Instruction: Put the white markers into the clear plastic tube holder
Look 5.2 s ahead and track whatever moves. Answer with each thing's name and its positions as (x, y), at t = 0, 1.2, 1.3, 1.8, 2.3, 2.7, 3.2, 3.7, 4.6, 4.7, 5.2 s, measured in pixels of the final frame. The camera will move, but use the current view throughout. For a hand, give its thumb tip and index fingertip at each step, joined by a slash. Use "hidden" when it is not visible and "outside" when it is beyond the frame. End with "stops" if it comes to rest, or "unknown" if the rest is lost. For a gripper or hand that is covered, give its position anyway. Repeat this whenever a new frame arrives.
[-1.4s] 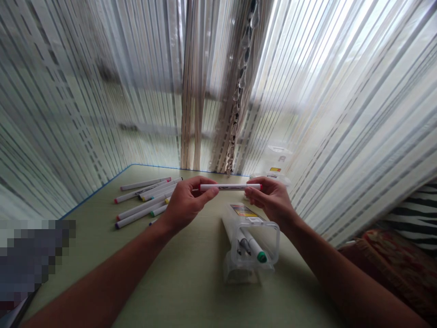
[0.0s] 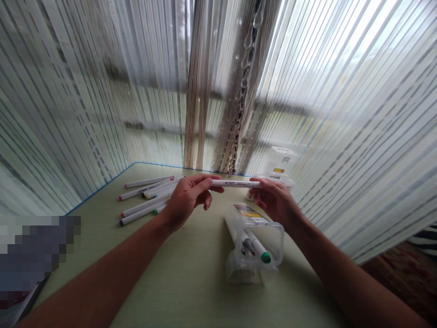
left hand: (216, 180)/(223, 180) (224, 192)/(221, 189) (224, 191)/(222, 190) (223, 189)/(222, 186) (222, 189)/(223, 186) (215, 182)/(222, 182) (210, 179)/(218, 179) (216, 181)/(219, 181) (223, 189)/(222, 187) (222, 187)/(223, 186) (215, 179)/(220, 178)
right hand: (259, 181)/(251, 181) (250, 192)/(249, 189) (250, 190)/(250, 189) (250, 194)/(250, 188) (253, 190)/(251, 188) (257, 185)/(251, 183) (262, 183)/(251, 180) (257, 183)/(251, 182) (255, 184)/(249, 183) (256, 183)/(250, 183) (262, 179)/(251, 179)

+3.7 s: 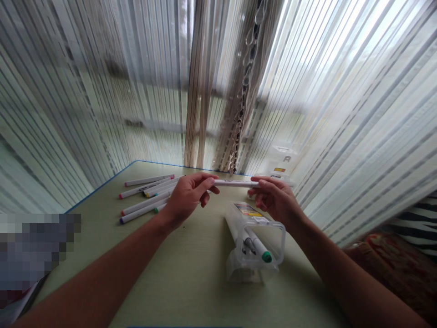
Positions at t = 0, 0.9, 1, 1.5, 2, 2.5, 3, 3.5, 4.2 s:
left hand: (217, 180)/(220, 180) (224, 188)/(223, 186) (223, 186)/(223, 185) (216, 178)/(221, 177) (216, 178)/(221, 178) (224, 185)/(222, 185) (226, 192)/(222, 189) (225, 188)/(224, 187) (216, 179)/(221, 181)
right hand: (259, 182)/(252, 181) (256, 183)/(250, 182) (257, 182)/(251, 182) (263, 178)/(252, 178) (260, 179)/(252, 180) (255, 184)/(251, 182) (251, 189)/(252, 187) (252, 188)/(252, 187) (257, 183)/(251, 183)

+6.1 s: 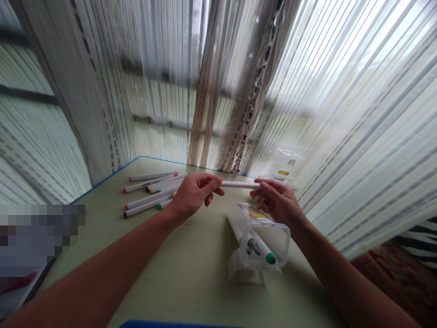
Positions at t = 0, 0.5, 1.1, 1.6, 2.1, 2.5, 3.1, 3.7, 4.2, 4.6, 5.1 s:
left hand: (225, 180)/(224, 183) (231, 194)/(227, 190) (229, 192)/(227, 192) (230, 187)/(228, 188) (225, 180)/(227, 182) (220, 177)/(226, 179) (223, 180)/(226, 181) (231, 193)/(224, 190) (229, 188)/(227, 186) (228, 185)/(226, 186) (223, 179)/(226, 182)
right hand: (261, 183)/(255, 182) (256, 190)/(254, 187) (255, 190)/(254, 188) (257, 188)/(254, 185) (261, 184)/(253, 183) (263, 183)/(254, 182) (260, 185)/(255, 182) (255, 191)/(254, 186) (255, 190)/(254, 187) (257, 188)/(255, 186) (260, 185)/(254, 184)

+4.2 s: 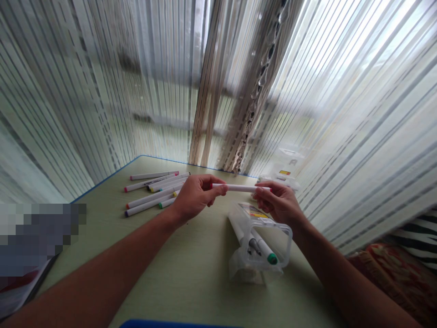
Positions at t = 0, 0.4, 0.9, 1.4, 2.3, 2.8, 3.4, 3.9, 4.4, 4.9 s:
left hand: (231, 188)/(228, 186) (229, 185)/(228, 186) (224, 179)/(227, 182) (222, 176)/(226, 179) (221, 175)/(225, 177) (222, 176)/(226, 179) (231, 190)/(227, 186) (232, 191)/(227, 189) (228, 183)/(228, 185) (221, 179)/(226, 182)
right hand: (257, 190)/(256, 187) (259, 189)/(256, 186) (261, 186)/(256, 184) (264, 183)/(255, 182) (267, 182)/(257, 179) (264, 184)/(257, 180) (257, 189)/(255, 186) (256, 190)/(256, 188) (261, 185)/(256, 184) (264, 183)/(256, 183)

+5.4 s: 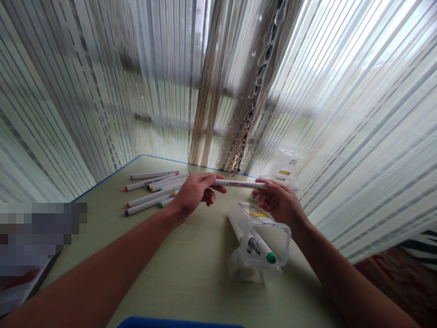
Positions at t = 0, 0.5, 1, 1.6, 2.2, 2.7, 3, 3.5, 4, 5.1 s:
left hand: (218, 176)/(225, 180) (227, 182)/(225, 184) (233, 192)/(225, 191) (231, 188)/(227, 189) (222, 179)/(226, 183) (218, 177)/(225, 181) (223, 181)/(225, 184) (229, 188)/(226, 184) (232, 190)/(228, 182) (231, 184)/(229, 179)
right hand: (265, 181)/(257, 182) (260, 185)/(256, 183) (255, 190)/(256, 188) (258, 187)/(256, 188) (262, 184)/(255, 183) (266, 182)/(255, 182) (264, 184)/(256, 183) (257, 189)/(255, 184) stops

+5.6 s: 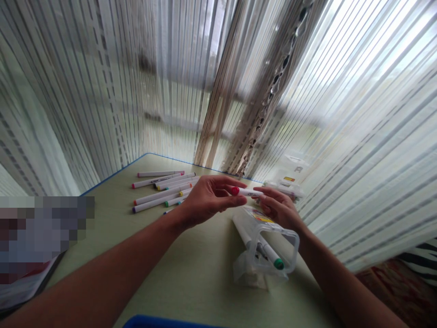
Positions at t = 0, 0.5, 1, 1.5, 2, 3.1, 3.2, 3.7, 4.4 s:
left hand: (249, 202)/(248, 190) (244, 199)/(244, 186) (233, 193)/(230, 190) (234, 201)/(230, 199) (234, 196)/(229, 196) (237, 192)/(233, 192) (237, 192)/(233, 193) (236, 189)/(232, 189) (236, 187)/(233, 182)
right hand: (260, 196)/(255, 190) (260, 195)/(257, 189) (264, 194)/(263, 189) (263, 204)/(262, 192) (265, 193)/(261, 189) (264, 195)/(260, 192) (264, 194)/(260, 192) (263, 192)/(259, 193) (274, 196)/(271, 187)

